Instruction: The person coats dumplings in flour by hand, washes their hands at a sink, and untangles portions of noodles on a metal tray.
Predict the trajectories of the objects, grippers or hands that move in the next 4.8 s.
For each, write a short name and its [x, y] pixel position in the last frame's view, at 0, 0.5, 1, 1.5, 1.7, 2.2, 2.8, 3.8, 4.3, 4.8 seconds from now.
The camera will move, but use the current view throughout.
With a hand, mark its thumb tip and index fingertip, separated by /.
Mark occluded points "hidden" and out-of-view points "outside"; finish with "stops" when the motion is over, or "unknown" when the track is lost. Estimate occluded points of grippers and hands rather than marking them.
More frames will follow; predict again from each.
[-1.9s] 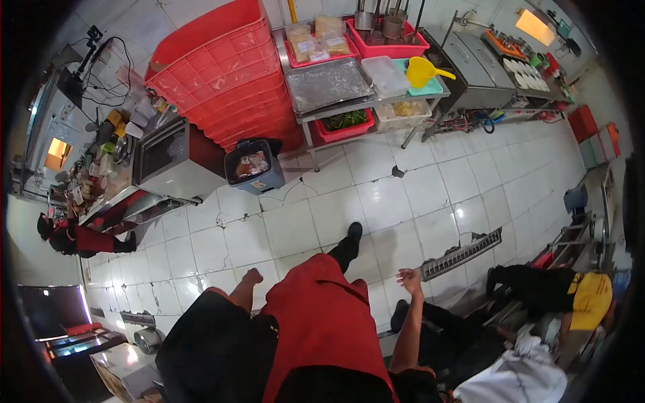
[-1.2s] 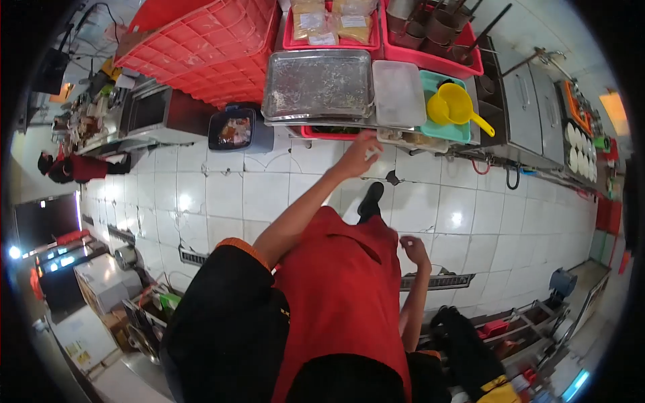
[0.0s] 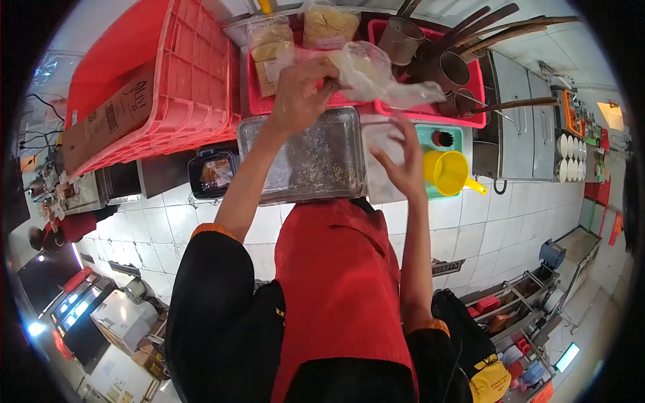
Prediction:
large labelled plastic bag of noodles: [355, 73] [325, 174] [347, 199] [342, 65] [356, 59] [356, 59] hidden hidden hidden hidden
left hand: [342, 79]/[342, 73] [299, 158]/[315, 160] [308, 173]/[323, 177] [298, 111]/[298, 105] [351, 154]/[351, 143] [477, 280]/[478, 276] [501, 219]/[501, 210] [555, 207]/[552, 203] [563, 202]/[559, 197] [565, 229]/[562, 231]
right hand: [381, 135]/[387, 123] [335, 166]/[332, 166] [362, 187]/[368, 171] [344, 67]/[356, 54] [380, 67]/[387, 53] [487, 276]/[484, 275] [493, 281]/[492, 278] [562, 224]/[560, 223] [576, 187]/[574, 186] [570, 163]/[567, 162]

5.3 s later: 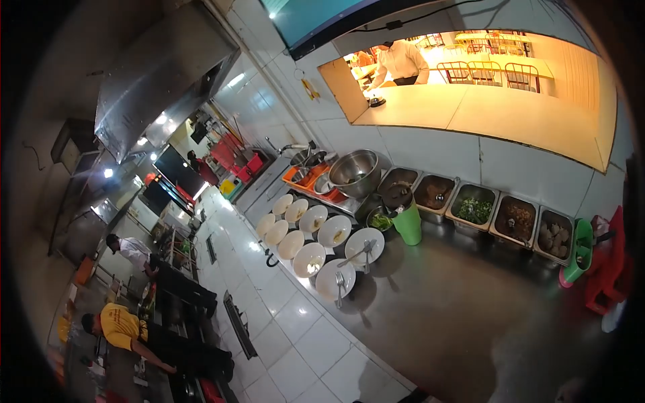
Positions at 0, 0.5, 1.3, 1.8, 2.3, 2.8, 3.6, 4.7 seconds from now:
white bowl: hidden outside [258, 400] [298, 364] [368, 317] [297, 277] hidden hidden
compact clump of yellow noodles: hidden outside [309, 396] [333, 366] [397, 336] [285, 346] [236, 211] [244, 171]
left hand: outside outside [270, 384]/[288, 389] [311, 347]/[325, 355] [372, 304]/[376, 320] [264, 315]/[270, 315] [206, 270]/[207, 272] [200, 205]/[201, 206]
right hand: [454, 361]/[456, 360] outside outside/[280, 396] [319, 370]/[319, 354] [376, 335]/[382, 324] [270, 337]/[275, 334] [226, 207]/[228, 204] [213, 173]/[214, 172]

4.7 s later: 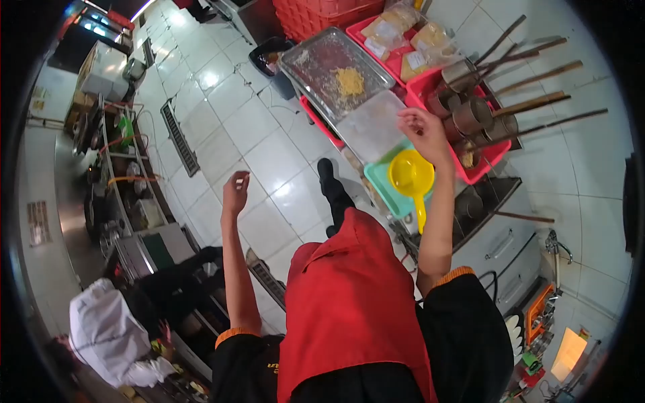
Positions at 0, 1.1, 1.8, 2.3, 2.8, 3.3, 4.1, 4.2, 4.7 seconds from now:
loose portion of yellow noodles: [349, 82] [342, 57] [338, 63] stops
left hand: [248, 176]/[249, 172] [339, 66]/[341, 65] [333, 69]/[339, 66] [332, 69]/[336, 69] [334, 68]/[343, 64] [331, 68]/[341, 64] [325, 64]/[340, 54] [326, 69]/[341, 58] [326, 62]/[345, 49]
right hand: [400, 122]/[401, 112] [341, 81]/[353, 80] [341, 84]/[352, 78] [337, 72]/[347, 68] [341, 74]/[352, 72] [340, 83]/[351, 81] [337, 70]/[350, 66] [339, 75]/[354, 70] [339, 82]/[360, 71]

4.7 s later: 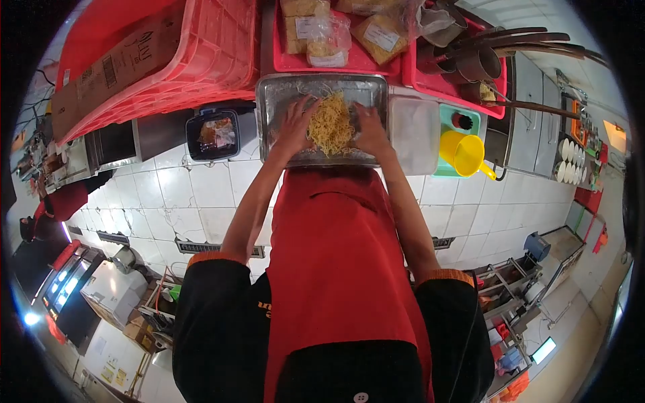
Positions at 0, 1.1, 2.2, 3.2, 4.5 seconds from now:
loose portion of yellow noodles: [332, 125] hidden [485, 63] stops
left hand: [313, 130]/[316, 101] [338, 133]/[339, 118] [299, 110]/[298, 98] [318, 96]/[322, 89] [326, 132]/[330, 128]
right hand: [348, 136]/[352, 106] [340, 130]/[346, 114] [432, 72]/[429, 64] [311, 45]/[318, 40] [329, 41]/[341, 38]

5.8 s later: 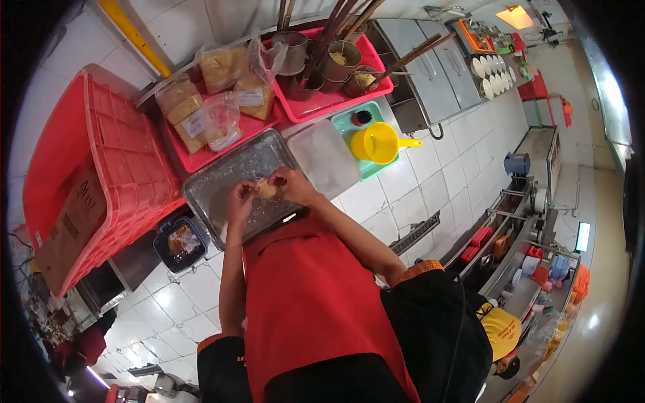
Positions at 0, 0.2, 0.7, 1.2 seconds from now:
left hand: [254, 183]/[254, 183] [254, 186]/[252, 182] [253, 193]/[254, 189] [259, 197]/[254, 190]

